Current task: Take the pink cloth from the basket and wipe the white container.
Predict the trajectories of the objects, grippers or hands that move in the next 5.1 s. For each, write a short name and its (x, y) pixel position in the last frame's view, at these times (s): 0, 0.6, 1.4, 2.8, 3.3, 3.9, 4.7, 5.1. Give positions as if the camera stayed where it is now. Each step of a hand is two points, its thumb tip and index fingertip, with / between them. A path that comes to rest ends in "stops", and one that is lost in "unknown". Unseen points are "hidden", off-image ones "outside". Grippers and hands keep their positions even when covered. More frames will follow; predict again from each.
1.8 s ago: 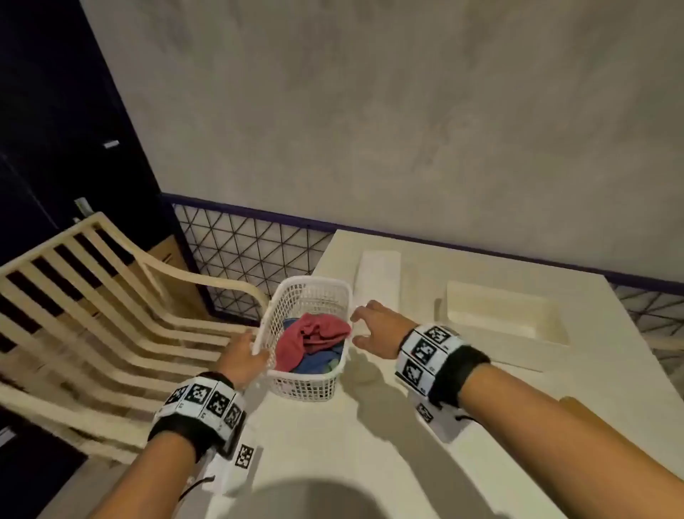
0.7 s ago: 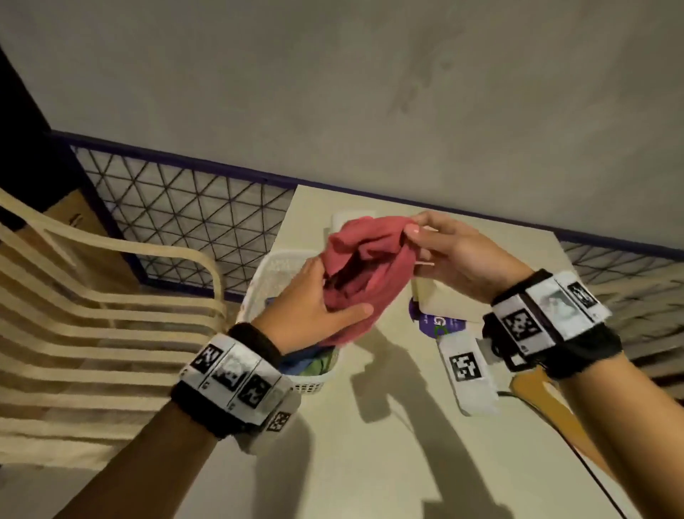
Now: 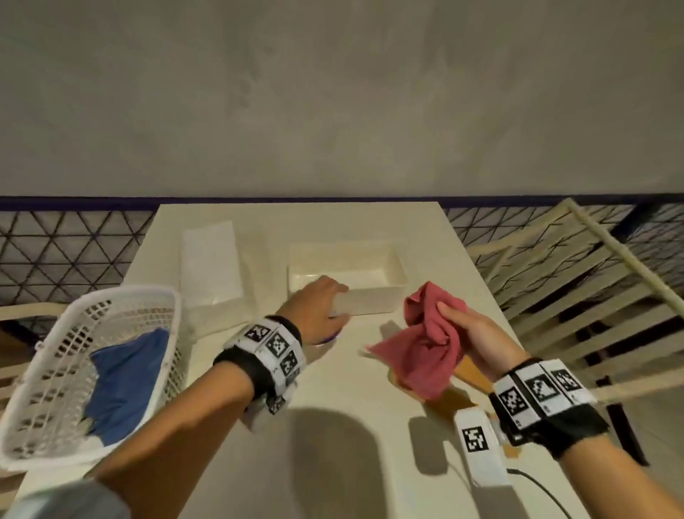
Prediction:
pink cloth: (425, 342) (485, 328) (337, 304) (322, 321) (351, 327) (342, 323) (366, 323) (367, 312)
white rectangular container: (347, 276) (362, 297) (318, 295) (307, 257) (324, 275) (325, 268) (331, 287) (326, 285)
left hand: (350, 311)/(350, 285) (354, 284)/(353, 285) (292, 290)/(309, 280) (272, 258)/(283, 258) (301, 266)/(318, 246) (288, 230)/(341, 245) (298, 244)/(340, 254) (291, 236)/(335, 251)
right hand: (435, 303)/(420, 302) (482, 293)/(471, 284) (334, 316)/(326, 285) (321, 342)/(296, 341) (334, 259)/(321, 244) (316, 288)/(293, 268) (327, 284)/(306, 266) (334, 270)/(313, 248)

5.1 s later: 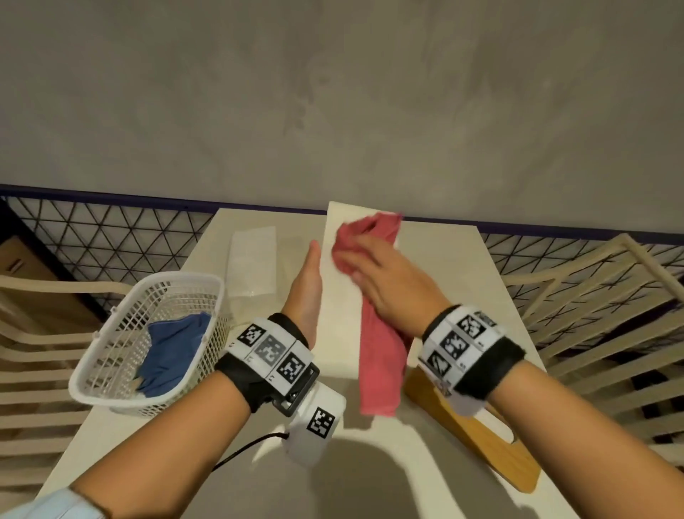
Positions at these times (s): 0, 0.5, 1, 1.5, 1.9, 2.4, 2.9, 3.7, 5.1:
pink cloth: (378, 310) (353, 330) (395, 274) (376, 332) (386, 343) (384, 345) (366, 342) (359, 337) (408, 355)
white rectangular container: (351, 289) (323, 261) (354, 303) (363, 353) (367, 353) (346, 345) (339, 321) (336, 322) (350, 273)
left hand: (319, 237)/(358, 255) (288, 242)/(315, 246) (322, 251)/(326, 261) (358, 331)/(380, 283) (366, 311)/(387, 288) (344, 289)/(360, 296) (331, 298)/(349, 294) (331, 268)/(338, 242) (348, 320)/(355, 297)
right hand: (353, 270)/(339, 250) (352, 354)/(325, 347) (381, 205)/(373, 187) (357, 296)/(344, 275) (375, 264)/(356, 257) (375, 286)/(379, 264) (381, 287)/(372, 278) (343, 285)/(337, 262) (413, 314)/(403, 309)

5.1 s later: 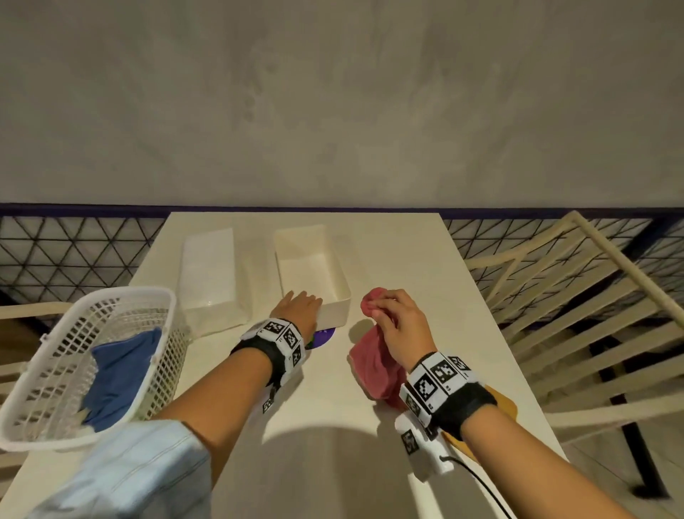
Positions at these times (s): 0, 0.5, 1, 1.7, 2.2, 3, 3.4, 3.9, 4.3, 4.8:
pink cloth: (374, 353) (373, 311) (319, 299) (307, 313) (296, 342) (330, 355) (311, 360) (331, 346) (346, 260) (306, 252)
white rectangular container: (311, 273) (345, 285) (306, 305) (286, 301) (291, 295) (294, 328) (277, 333) (277, 303) (285, 303) (280, 288)
left hand: (312, 322)/(319, 297) (330, 265)/(337, 273) (272, 245)/(300, 267) (258, 245)/(272, 258) (247, 253)/(279, 267) (317, 324)/(319, 289) (315, 338)/(310, 299) (289, 347)/(284, 294) (301, 333)/(297, 297) (321, 325)/(318, 284)
right hand: (376, 310)/(367, 306) (369, 285)/(366, 265) (280, 299)/(269, 286) (274, 293)/(258, 291) (264, 298)/(246, 288) (322, 280)/(308, 274) (284, 273)/(266, 263) (341, 254)/(333, 245) (356, 210)/(344, 226) (305, 242)/(303, 236)

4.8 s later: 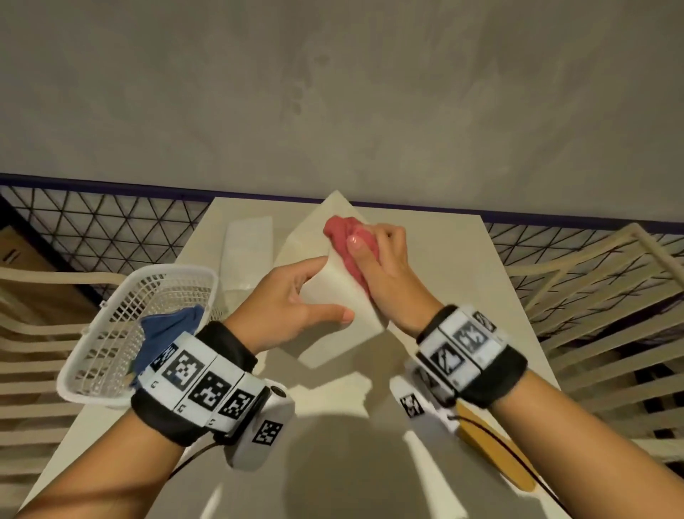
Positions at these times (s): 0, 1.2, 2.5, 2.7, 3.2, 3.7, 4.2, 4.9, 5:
pink cloth: (351, 244) (429, 273) (350, 266) (346, 283) (362, 233) (394, 266) (397, 249) (410, 256) (425, 286)
white rectangular container: (326, 278) (357, 254) (345, 293) (346, 272) (341, 300) (336, 309) (350, 313) (351, 309) (353, 308)
left hand: (365, 318)/(362, 277) (369, 326)/(375, 324) (307, 237)/(348, 265) (292, 225)/(340, 252) (332, 279)/(329, 277) (323, 295)/(323, 297) (340, 300)/(341, 303) (343, 293)/(347, 295) (343, 302)/(345, 303)
right hand: (351, 234)/(348, 229) (402, 237)/(401, 225) (332, 256)/(327, 238) (306, 300)/(292, 254) (343, 228)/(336, 201) (374, 221)/(375, 209) (390, 235)/(389, 208) (405, 223)/(402, 208) (413, 219)/(402, 214)

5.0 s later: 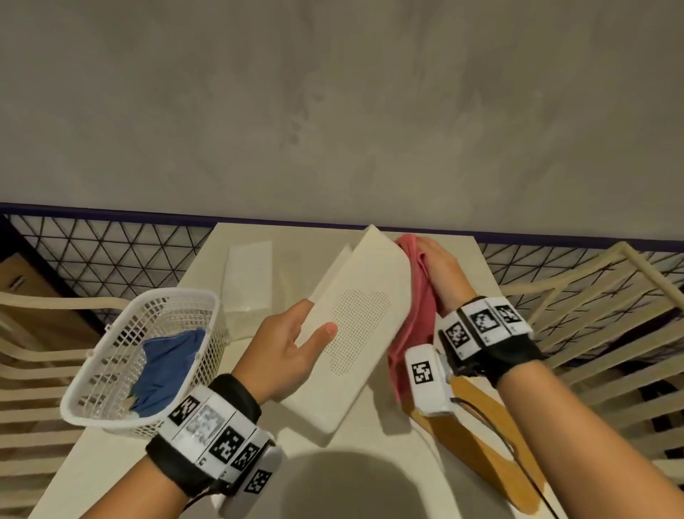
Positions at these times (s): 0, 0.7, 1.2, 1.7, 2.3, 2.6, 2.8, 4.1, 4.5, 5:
pink cloth: (417, 305) (377, 321) (342, 281) (368, 263) (395, 325) (364, 262) (352, 281) (428, 345) (500, 352) (491, 341)
white rectangular container: (347, 326) (347, 310) (339, 303) (344, 315) (341, 309) (324, 298) (318, 313) (373, 281) (338, 306) (360, 305)
left hand: (338, 321)/(339, 322) (372, 340)/(374, 283) (355, 334)/(359, 272) (359, 351)/(369, 292) (341, 354)/(360, 278) (348, 315)/(351, 254) (333, 307)/(338, 259) (425, 314)/(407, 259) (391, 337)/(398, 289) (417, 329)/(412, 291)
right hand: (403, 242)/(393, 237) (364, 287)/(358, 269) (340, 307)/(319, 271) (365, 235)/(353, 244) (386, 251)/(373, 258) (338, 268)/(325, 249) (350, 287)/(332, 268) (441, 312)/(434, 310) (515, 320)/(514, 320) (499, 300)/(491, 303)

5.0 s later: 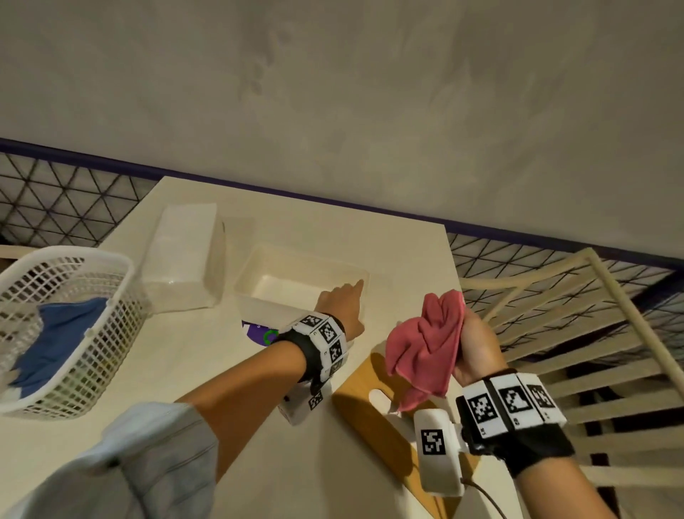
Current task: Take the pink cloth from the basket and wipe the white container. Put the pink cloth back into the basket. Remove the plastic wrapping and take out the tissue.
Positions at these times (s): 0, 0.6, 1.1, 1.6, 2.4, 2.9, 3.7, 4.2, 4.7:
pink cloth: (427, 348) (87, 325) (0, 332) (1, 358) stops
white rectangular container: (299, 289) (315, 283) stops
plastic-wrapped tissue pack: (184, 257) (184, 257) (184, 257) (167, 240) (191, 182) (225, 426) (211, 500) (213, 494) (204, 509)
left hand: (359, 321)/(362, 279) (112, 280)/(145, 286) (39, 330)/(29, 312) (14, 285)/(22, 260) outside outside/(176, 391) outside/(233, 415) outside/(234, 423) outside/(229, 428)
right hand: (447, 300)/(438, 304) (144, 301)/(128, 290) (141, 328)/(134, 325) (158, 274)/(174, 241) (176, 189)/(230, 194) (238, 366)/(247, 401) (202, 455)/(211, 437) (199, 478)/(220, 444) (194, 492)/(200, 491)

